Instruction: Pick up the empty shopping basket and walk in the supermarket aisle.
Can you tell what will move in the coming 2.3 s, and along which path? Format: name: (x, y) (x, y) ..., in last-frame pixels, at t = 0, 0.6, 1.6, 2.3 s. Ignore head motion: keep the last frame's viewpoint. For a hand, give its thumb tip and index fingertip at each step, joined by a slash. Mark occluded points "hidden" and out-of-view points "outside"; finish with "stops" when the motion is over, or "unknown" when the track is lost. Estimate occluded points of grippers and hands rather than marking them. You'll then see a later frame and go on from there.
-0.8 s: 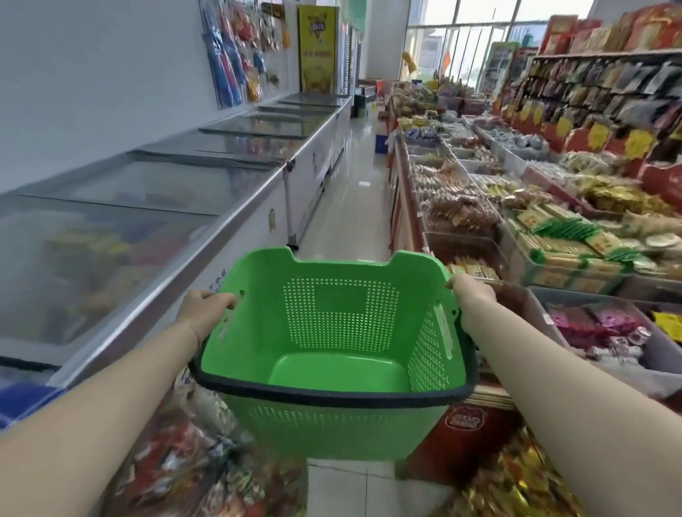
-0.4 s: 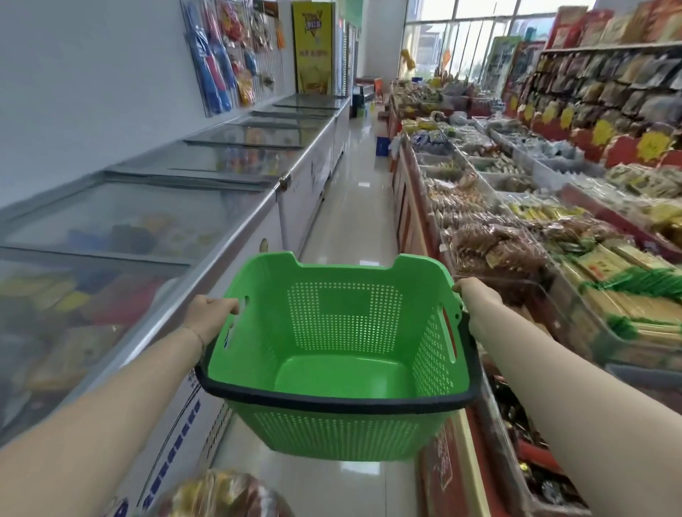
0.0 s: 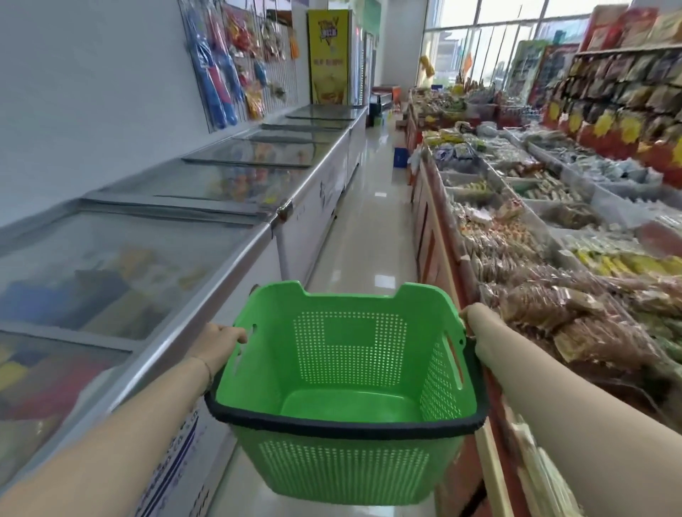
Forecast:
green plastic shopping basket: (347, 388) (352, 242) (365, 225) (363, 270)
left hand: (248, 338)/(243, 342) (297, 222)/(294, 226) (337, 219)/(329, 222) (340, 260)/(332, 273)
right hand: (464, 317)/(463, 322) (415, 214)/(422, 221) (399, 217)/(407, 226) (389, 263)/(394, 269)

